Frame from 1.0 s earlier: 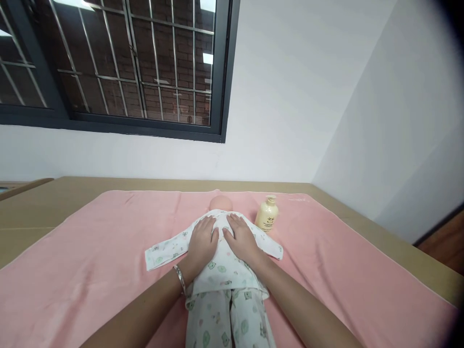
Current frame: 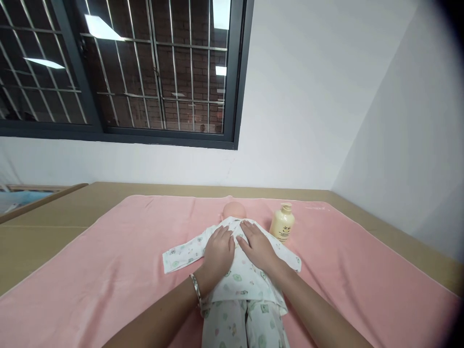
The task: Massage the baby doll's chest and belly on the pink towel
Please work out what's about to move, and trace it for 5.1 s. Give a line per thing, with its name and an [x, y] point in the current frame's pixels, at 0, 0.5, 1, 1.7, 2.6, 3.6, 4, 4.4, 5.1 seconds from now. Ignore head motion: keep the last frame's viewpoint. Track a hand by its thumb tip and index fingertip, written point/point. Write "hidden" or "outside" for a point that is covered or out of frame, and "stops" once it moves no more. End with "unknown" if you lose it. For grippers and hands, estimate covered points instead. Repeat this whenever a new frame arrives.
left hand: [230, 238]/[235, 232] [231, 231]/[230, 221] [232, 236]/[235, 231] [232, 234]/[232, 222] [232, 235]/[231, 223] [231, 235]/[231, 223] [231, 235]/[231, 223] [231, 235]/[231, 223] [231, 237]/[233, 230]

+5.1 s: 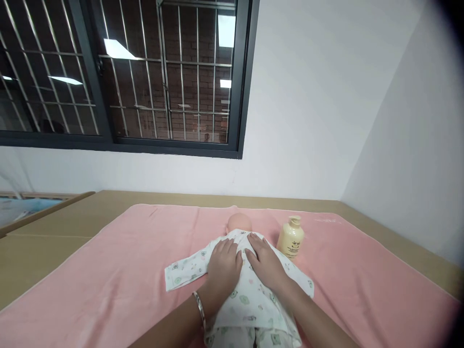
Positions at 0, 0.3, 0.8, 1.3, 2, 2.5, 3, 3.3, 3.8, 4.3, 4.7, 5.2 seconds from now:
right hand: [248, 249]/[246, 236] [247, 251]/[245, 236] [246, 259]/[242, 246] [250, 250]/[247, 238] [258, 247]/[248, 238] [253, 246]/[249, 242] [250, 253]/[246, 245] [247, 253]/[245, 240] [247, 256]/[247, 244] [246, 252]/[247, 236] stops

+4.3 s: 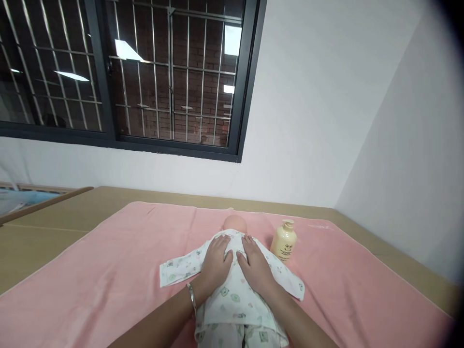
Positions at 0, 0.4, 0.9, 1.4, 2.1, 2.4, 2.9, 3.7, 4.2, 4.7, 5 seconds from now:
right hand: [240, 252]/[242, 236] [240, 253]/[242, 238] [240, 253]/[242, 238] [240, 253]/[242, 238] [238, 253]/[240, 238] [238, 253]/[240, 239] [238, 253]/[240, 238] [237, 258]/[237, 244] [239, 252]/[242, 236] [237, 254]/[235, 237] [239, 256]/[232, 240]

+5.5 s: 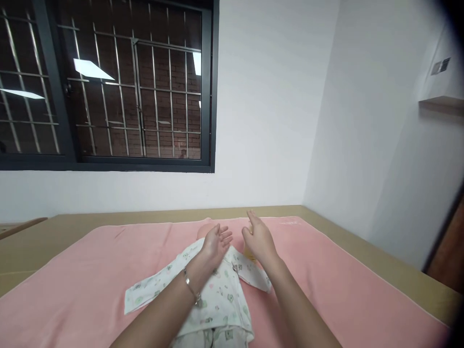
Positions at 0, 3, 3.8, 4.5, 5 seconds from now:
left hand: [219, 225]/[227, 227] [203, 257]/[223, 257] [193, 249]/[200, 251] [196, 256]/[199, 245] [204, 258]/[203, 246]
right hand: [245, 228]/[245, 211] [169, 317]/[179, 258] [205, 260]/[214, 248] [203, 263]/[204, 250] [212, 259]/[216, 258]

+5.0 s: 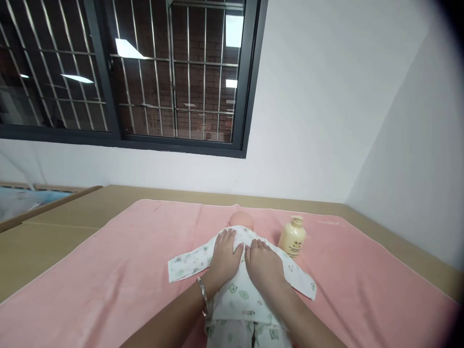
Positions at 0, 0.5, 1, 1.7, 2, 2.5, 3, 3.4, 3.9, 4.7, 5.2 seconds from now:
left hand: [240, 244]/[237, 231] [239, 243]/[242, 239] [240, 244]/[243, 235] [238, 244]/[236, 232] [239, 245]/[237, 233] [238, 243]/[239, 236] [238, 245]/[240, 236] [238, 244]/[242, 236] [237, 245]/[241, 243] [238, 244]/[238, 234] [239, 248]/[242, 249]
right hand: [250, 247]/[252, 246] [250, 242]/[249, 232] [249, 244]/[249, 243] [247, 246]/[248, 238] [249, 242]/[250, 232] [249, 242]/[248, 236] [250, 244]/[249, 245] [248, 247]/[249, 248] [250, 242]/[247, 238] [251, 244]/[249, 235] [250, 244]/[248, 233]

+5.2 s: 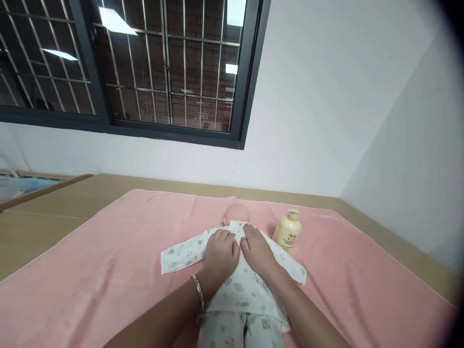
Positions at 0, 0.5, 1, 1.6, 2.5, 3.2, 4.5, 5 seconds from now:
baby doll in white patterned pajamas: [240, 272] [239, 271] [240, 272] [238, 272] [235, 271] [235, 263] [243, 270] [243, 270]
left hand: [233, 241]/[237, 242] [232, 239]/[235, 230] [238, 239]/[238, 235] [231, 240]/[233, 243] [231, 241]/[233, 228] [229, 240]/[232, 229] [229, 241]/[234, 233] [235, 229]/[236, 221]
right hand: [244, 237]/[243, 226] [247, 241]/[243, 242] [245, 236]/[240, 231] [245, 240]/[241, 233] [240, 240]/[236, 227] [242, 239]/[237, 224] unknown

